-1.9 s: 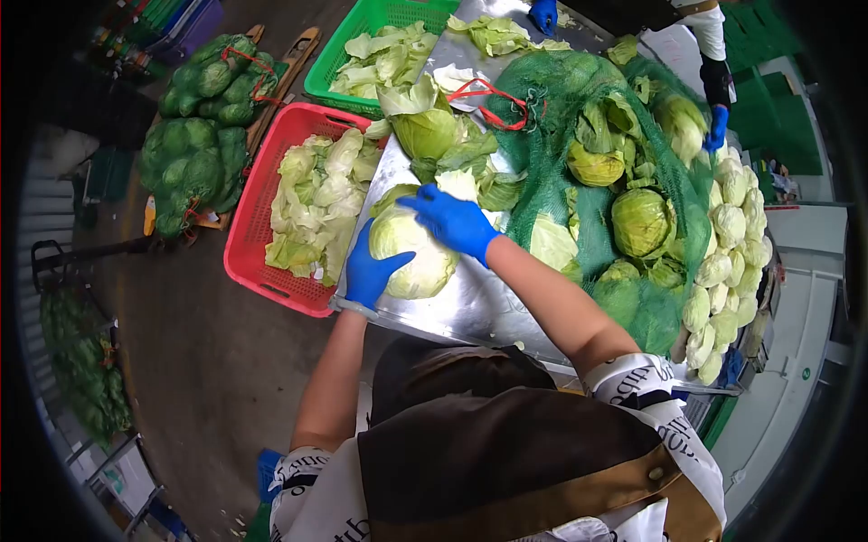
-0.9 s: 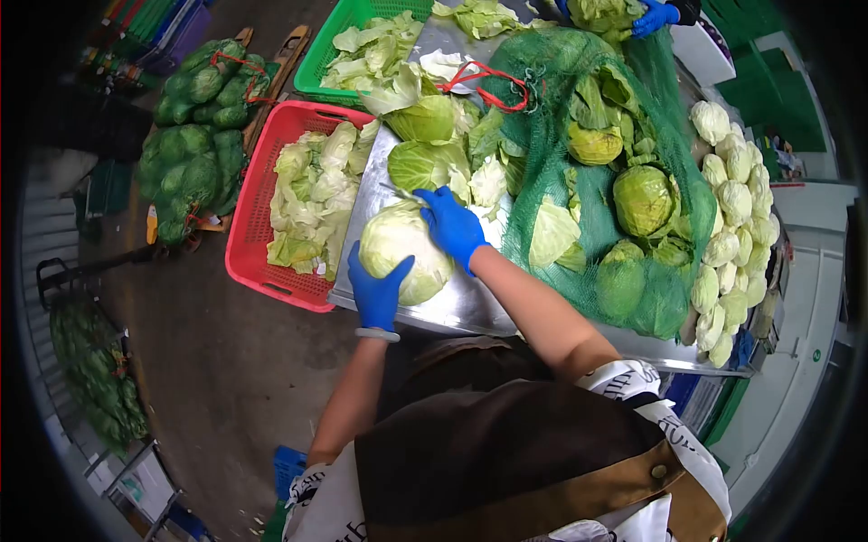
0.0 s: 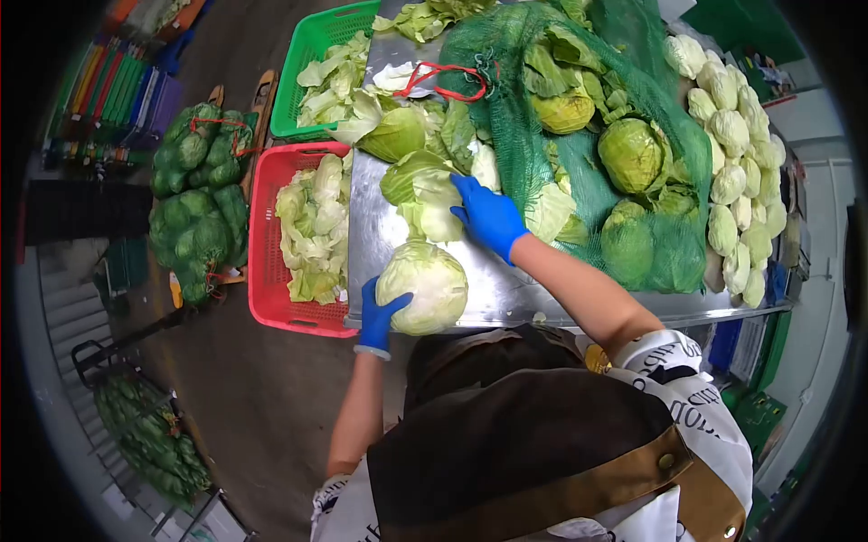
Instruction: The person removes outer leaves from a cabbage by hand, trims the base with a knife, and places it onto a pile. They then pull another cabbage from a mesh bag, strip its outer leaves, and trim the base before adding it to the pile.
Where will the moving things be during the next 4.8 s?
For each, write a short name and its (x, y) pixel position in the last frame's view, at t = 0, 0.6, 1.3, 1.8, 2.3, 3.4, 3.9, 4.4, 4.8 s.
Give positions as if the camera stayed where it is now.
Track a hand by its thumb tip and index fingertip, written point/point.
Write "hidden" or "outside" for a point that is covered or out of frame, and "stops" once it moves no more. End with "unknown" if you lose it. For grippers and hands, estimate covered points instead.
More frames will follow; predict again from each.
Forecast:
large pale cabbage: (423, 287) (423, 279) (423, 261) (422, 262) (435, 269) (406, 268) stops
curved knife: (420, 201) (447, 201) (439, 198) (454, 198) (467, 198) hidden (425, 256) (433, 257) (433, 252)
bunch of loose cabbage leaves: (425, 192) (427, 190) (423, 184) (423, 183) (430, 191) (427, 224) stops
left hand: (411, 294)/(386, 274) (401, 291)/(384, 271) (411, 273)/(389, 274) (415, 267)/(370, 246) (436, 289)/(389, 248) (393, 266)/(376, 257) (393, 262)/(377, 259) stops
right hand: (454, 211)/(454, 192) (462, 224)/(462, 212) (452, 219)/(451, 205) (446, 240)/(452, 223) (467, 229)/(468, 211) (460, 276)/(458, 261) (458, 277)/(458, 271) (468, 278)/(465, 270) (458, 271)/(463, 267)

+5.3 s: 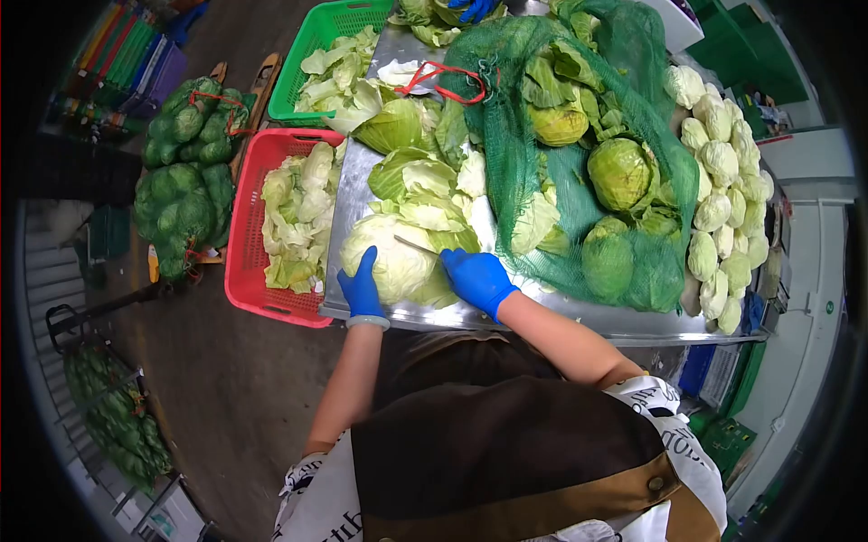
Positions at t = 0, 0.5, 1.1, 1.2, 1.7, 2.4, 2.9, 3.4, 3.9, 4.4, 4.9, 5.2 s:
large pale cabbage: (388, 257) (385, 262) (399, 250) (389, 236) (406, 236) (460, 247) (398, 271) (414, 297) (425, 302) stops
curved knife: (419, 247) (467, 200) (445, 193) (471, 192) (475, 204) (468, 235) (462, 266) (441, 293) (484, 257) (448, 298) (492, 262) (494, 247)
left hand: (371, 249)/(359, 248) (368, 262)/(359, 254) (359, 271)/(364, 244) (355, 262)/(355, 237) (368, 262)/(371, 236) (360, 241)/(365, 215) (374, 266)/(367, 232) (385, 287)/(390, 266) (400, 292)/(406, 269) (397, 292)/(402, 272) (400, 294)/(403, 269) (403, 295)/(404, 260)
right hand: (452, 267)/(452, 261) (465, 220)/(472, 220) (456, 223)/(464, 208) (456, 220)/(468, 201) (463, 244)/(467, 227) (508, 245)/(478, 242) (484, 282)/(477, 263) (478, 313)/(474, 296) (491, 285)/(491, 267) (485, 318)/(490, 308) (498, 278)/(502, 271) (482, 280)/(488, 248)

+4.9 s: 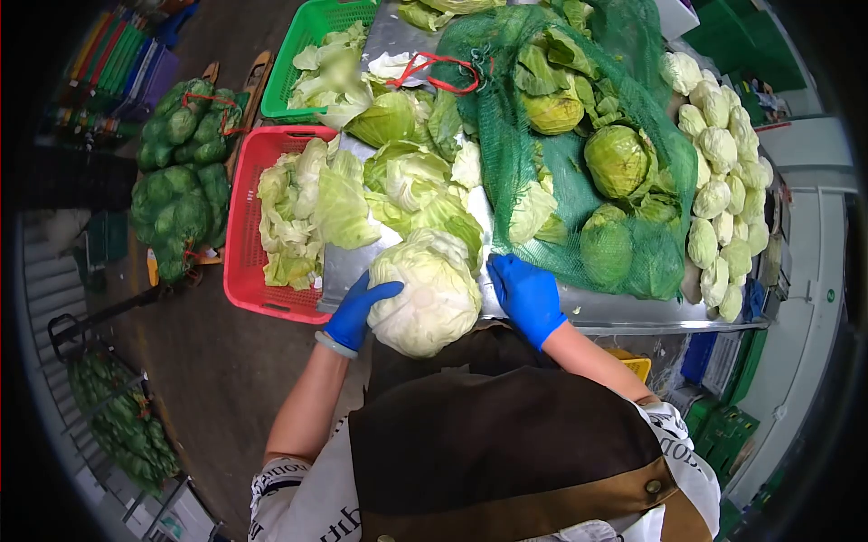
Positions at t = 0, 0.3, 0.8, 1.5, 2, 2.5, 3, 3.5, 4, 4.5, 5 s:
large pale cabbage: (423, 294) (424, 292) (438, 297) (446, 244) (465, 242) (394, 290) (449, 266) (407, 265) stops
curved knife: (488, 253) (490, 238) (494, 213) (498, 178) (554, 182) (564, 263) (563, 212) (451, 243) (436, 263) (443, 258) (461, 247)
left hand: (396, 288)/(400, 263) (400, 289)/(399, 253) (412, 316)/(398, 236) (391, 239)/(384, 203) (415, 274)/(387, 189) (369, 243)/(410, 230) (358, 277)/(371, 216) (373, 266)/(389, 256) (379, 268)/(386, 261) (387, 266)/(386, 261) (373, 275)/(386, 259)
right hand: (495, 269)/(499, 263) (478, 272)/(484, 240) (464, 235)/(472, 218) (507, 241)/(467, 231) (529, 263)/(506, 207) (512, 318)/(507, 270) (517, 279)/(501, 235) (472, 277)/(470, 257) (457, 291)/(459, 284) (472, 288)/(471, 280) (470, 265)/(475, 263)

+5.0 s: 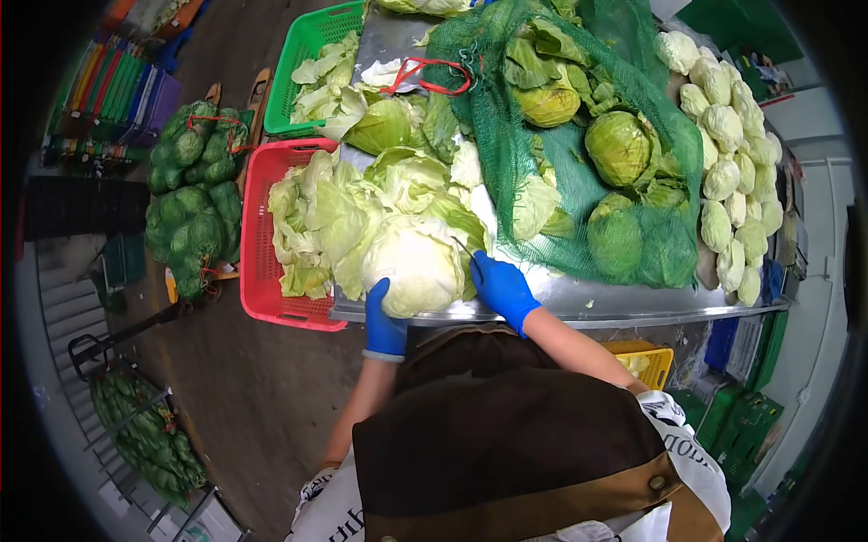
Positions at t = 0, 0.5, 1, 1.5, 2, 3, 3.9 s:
large pale cabbage: (414, 267) (413, 258) (394, 229) (389, 233) (385, 252) (392, 264) (465, 260)
curved knife: (464, 248) (420, 230) (492, 217) (509, 188) (496, 194) (448, 214) (543, 205)
left hand: (377, 281)/(391, 264) (373, 267)/(386, 248) (350, 262)/(368, 231) (337, 266)/(359, 230) (326, 275)/(354, 228) (314, 281)/(356, 230) (420, 272)/(403, 207)
right hand: (473, 265)/(478, 263) (454, 248)/(452, 219) (461, 229)/(478, 196) (488, 233)/(488, 213) (472, 258)/(469, 231) (464, 258)/(460, 230) (527, 290)/(499, 238)

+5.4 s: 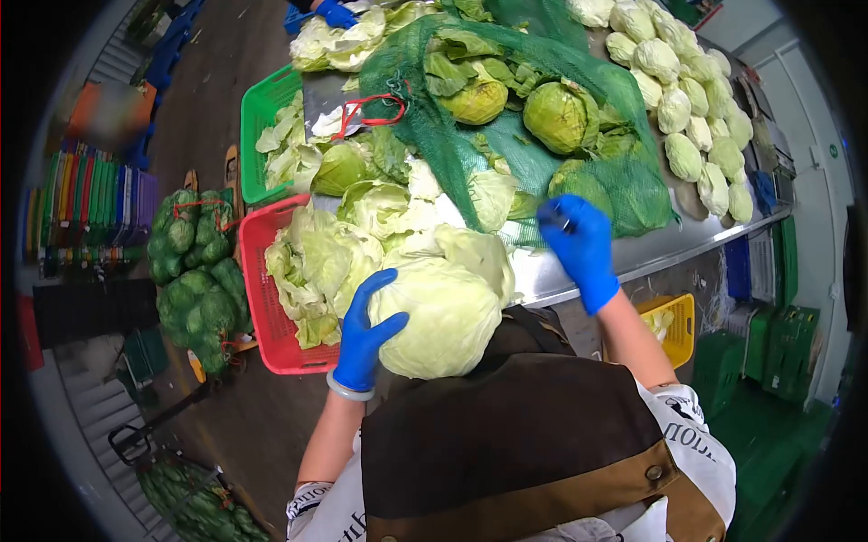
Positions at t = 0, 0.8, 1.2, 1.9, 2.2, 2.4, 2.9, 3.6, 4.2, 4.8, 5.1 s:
large pale cabbage: (434, 317) (457, 251) (640, 201) (726, 155) (699, 130) (699, 130) (699, 130) (699, 130) hidden hidden hidden
curved knife: (564, 224) (556, 213) (677, 230) (751, 147) (700, 119) (639, 141) (633, 174) (624, 210) (554, 211) (448, 218) (436, 219)
small green cabbage: (580, 192) (580, 192) (580, 192) (580, 192) (580, 192) (580, 192) (580, 192) (579, 208) (536, 191) (433, 263) (431, 246)
green mesh bag: (532, 130) (532, 130) (532, 130) (532, 130) (532, 130) (532, 130) (526, 126) (526, 131) (515, 121) stops
bunch of loose cabbage leaves: (384, 233) (384, 233) (384, 233) (384, 233) (380, 242) (359, 250) (293, 265) (301, 276) stops
left hand: (403, 321)/(393, 278) (491, 291)/(506, 280) (595, 190)/(596, 192) (484, 257)/(474, 251) (486, 255)/(468, 221) (443, 260)/(423, 231) (334, 243)/(313, 227) (589, 194)/(553, 160) (517, 215)/(480, 161) (393, 263)/(381, 250) (418, 256)/(384, 234)
right hand: (532, 236)/(534, 223) (551, 269)/(536, 220) (680, 222)/(663, 205) (742, 137)/(738, 131) (685, 119)/(677, 110) (626, 162)/(614, 153) (577, 232)/(570, 223) (612, 236)/(610, 227) (599, 206)/(581, 174) (457, 253)/(442, 243) (443, 250)/(428, 212)

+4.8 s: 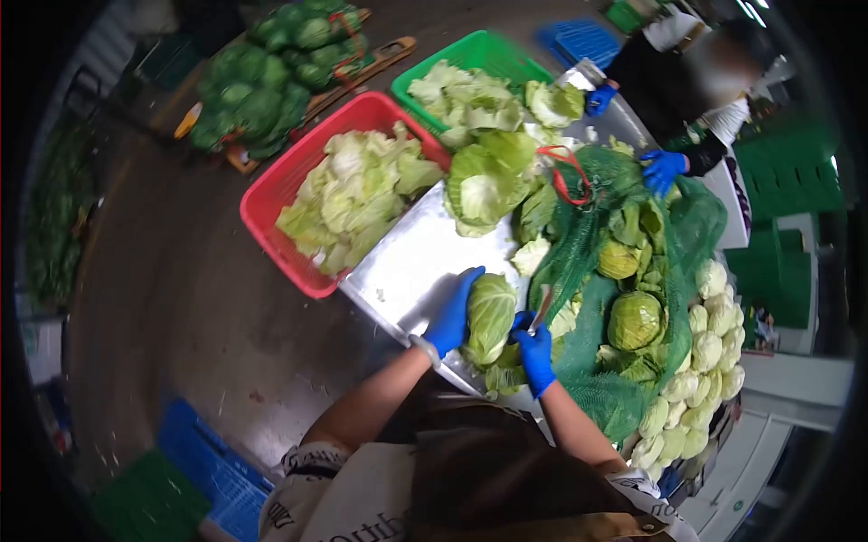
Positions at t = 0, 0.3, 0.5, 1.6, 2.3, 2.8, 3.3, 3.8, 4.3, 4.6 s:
curved knife: (541, 309) (537, 301) (543, 281) (522, 320) (502, 286) hidden hidden hidden (503, 302) (500, 307)
small green cabbage: (490, 318) (507, 309) (501, 308) (475, 321) (472, 284) (469, 276) (468, 270) (475, 284) (474, 287) (436, 287)
left hand: (482, 291)/(482, 270) (507, 311)/(510, 271) (504, 300)/(487, 259) (491, 329)/(463, 274) (495, 305)/(476, 241) (491, 293)/(479, 234) (488, 278)/(482, 222) (503, 287)/(493, 233) (499, 267)/(484, 231) (440, 280)/(423, 256)
right hand: (518, 334)/(517, 317) (517, 323)/(536, 289) (527, 309)/(537, 283) (513, 339)/(520, 333) (504, 325)/(509, 307) (486, 299)/(480, 300) (488, 304)/(486, 302) (500, 320)/(501, 319) (506, 335)/(508, 328) (502, 340)/(504, 328)

